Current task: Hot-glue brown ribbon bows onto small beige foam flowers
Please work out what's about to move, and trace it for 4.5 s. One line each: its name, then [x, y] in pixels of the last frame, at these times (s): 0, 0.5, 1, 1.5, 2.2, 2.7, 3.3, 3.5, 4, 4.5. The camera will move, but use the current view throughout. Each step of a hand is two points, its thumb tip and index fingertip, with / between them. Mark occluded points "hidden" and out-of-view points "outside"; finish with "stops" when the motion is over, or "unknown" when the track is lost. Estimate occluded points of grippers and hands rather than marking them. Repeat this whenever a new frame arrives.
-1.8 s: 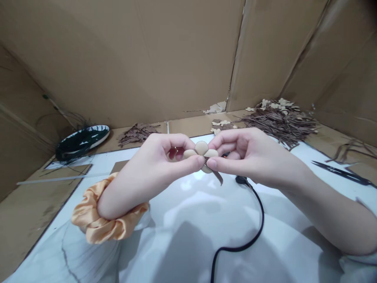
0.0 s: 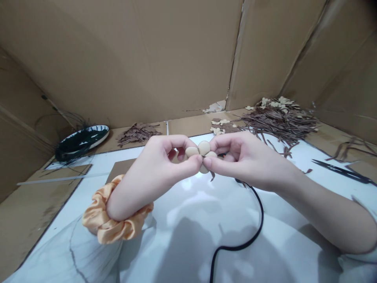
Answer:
beige foam flower with brown ribbon: [203, 156] [204, 156] [202, 154] [208, 144] [212, 138] [210, 144] [206, 151] [204, 151] [205, 149] [198, 147]
left hand: [200, 160]/[195, 168] [201, 158]/[198, 169] [197, 157]/[193, 167] [204, 145]/[203, 143] [182, 134]/[179, 155] [171, 120]/[163, 151] [206, 154]/[197, 163] [203, 152]/[200, 163] [208, 154]/[203, 164] [197, 147]/[195, 162]
right hand: [204, 163]/[205, 169] [205, 162]/[205, 169] [202, 165]/[202, 169] [208, 151]/[213, 156] [210, 144]/[211, 146] [209, 147]/[210, 151] [206, 159]/[212, 163] [205, 160]/[214, 166] [205, 153]/[217, 164] [199, 163]/[212, 168]

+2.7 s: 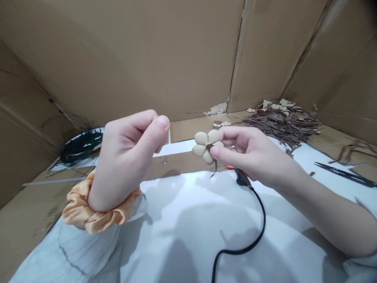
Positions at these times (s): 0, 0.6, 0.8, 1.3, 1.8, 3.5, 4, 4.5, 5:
beige foam flower with brown ribbon: [208, 146] [204, 153] [202, 153] [203, 152] [196, 150] [175, 131] [182, 138] [192, 147] [206, 151]
left hand: [168, 123]/[161, 154] [203, 157]/[195, 165] [200, 155]/[198, 166] [205, 157]/[201, 167] [195, 150]/[192, 165] [176, 128]/[174, 143] [184, 133]/[180, 149] [196, 137]/[187, 157] [200, 139]/[195, 159]
right hand: [207, 149]/[208, 153] [204, 161]/[210, 165] [202, 163]/[212, 168] [203, 156]/[215, 166] [196, 165]/[210, 170] [213, 193]/[207, 194] [206, 168]/[214, 178] [206, 177]/[208, 173] [201, 163]/[211, 154]

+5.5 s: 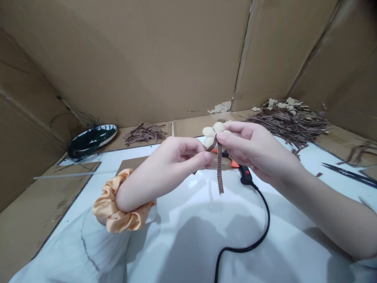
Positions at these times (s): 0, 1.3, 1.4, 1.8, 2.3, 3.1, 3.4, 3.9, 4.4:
beige foam flower with brown ribbon: [216, 137] [210, 136] [209, 139] [210, 151] [216, 147] [184, 128] [179, 127] [163, 128] hidden
left hand: [214, 157]/[210, 173] [206, 137]/[201, 150] [208, 138]/[204, 148] [209, 150]/[209, 158] [203, 132]/[205, 142] [187, 129]/[189, 136] [184, 126]/[185, 132] [166, 128]/[161, 130] unknown
right hand: [212, 135]/[212, 140] [207, 158]/[209, 158] [209, 161]/[212, 163] [215, 131]/[206, 166] [214, 136]/[212, 141] [204, 154]/[195, 158] [201, 160]/[194, 160] [211, 158]/[214, 166] [238, 169]/[253, 177]

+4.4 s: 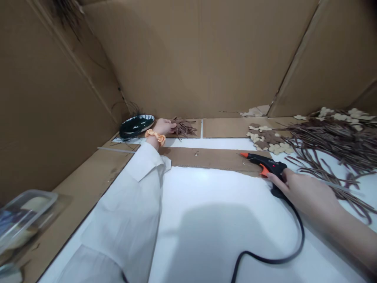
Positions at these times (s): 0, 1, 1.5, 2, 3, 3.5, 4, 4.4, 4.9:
black hot glue gun: [268, 166] [280, 161] [333, 148] [345, 142] [318, 146] [293, 153] [280, 152] [274, 153] [273, 151]
plain beige foam flower: hidden hidden hidden [253, 133] [234, 152] [234, 156] stops
right hand: [268, 177]/[286, 189] [272, 169]/[274, 172] [286, 161]/[285, 161] [294, 158]/[291, 157] [274, 165]/[269, 169] [263, 174]/[265, 182] [261, 174]/[258, 180] [260, 175]/[262, 183] [262, 175]/[272, 187]

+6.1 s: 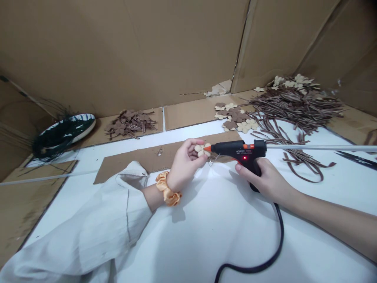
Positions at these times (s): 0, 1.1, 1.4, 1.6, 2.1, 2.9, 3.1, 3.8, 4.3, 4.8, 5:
plain beige foam flower: [203, 150] [203, 150] [203, 149] [203, 149] [204, 148] [205, 148] [205, 148] [205, 148] [204, 147] [195, 140] [194, 145]
left hand: [211, 156]/[205, 145] [210, 155]/[204, 144] [209, 154]/[204, 144] [210, 154]/[203, 144] [200, 145]/[203, 143] [203, 145]/[203, 142] [203, 145]/[204, 143] [203, 145]/[202, 143] [202, 145]/[202, 142] [192, 141]/[191, 135] [191, 143]/[192, 142]
right hand: [235, 165]/[247, 177] [235, 165]/[245, 176] [236, 165]/[247, 176] [235, 165]/[244, 176] [233, 166]/[238, 175] [234, 167]/[246, 177] [234, 167]/[248, 178] [234, 169]/[240, 178] [234, 167]/[245, 178] [237, 157]/[240, 162] [232, 162]/[245, 170]

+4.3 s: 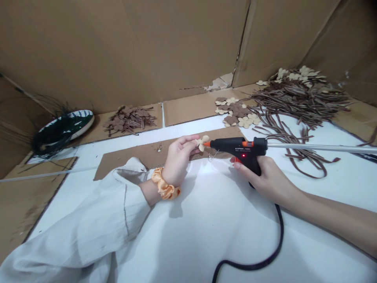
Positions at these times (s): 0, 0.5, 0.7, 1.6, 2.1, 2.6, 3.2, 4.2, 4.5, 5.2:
black hot glue gun: [240, 148] [243, 140] [237, 147] [240, 151] stops
plain beige foam flower: [203, 143] [193, 136] [192, 141] [193, 146] stops
brown ribbon strip: hidden hidden hidden hidden hidden [276, 123] [231, 153] [222, 148] [223, 147] [226, 153]
left hand: [201, 141]/[201, 138] [191, 137]/[190, 131] [190, 139]/[191, 138] [194, 150]/[191, 140] [194, 148]/[191, 140] [196, 147]/[191, 139] [200, 164]/[204, 180] [209, 168]/[209, 180] [215, 167]/[214, 177] [206, 161]/[209, 166]
right hand: [234, 164]/[245, 175] [237, 153]/[240, 158] [232, 158]/[245, 167] [238, 159]/[257, 174] [289, 118]/[294, 125] [273, 121]/[274, 118] [252, 143]/[228, 144] [222, 151]/[221, 153] [221, 148]/[219, 153] [220, 150]/[218, 153]

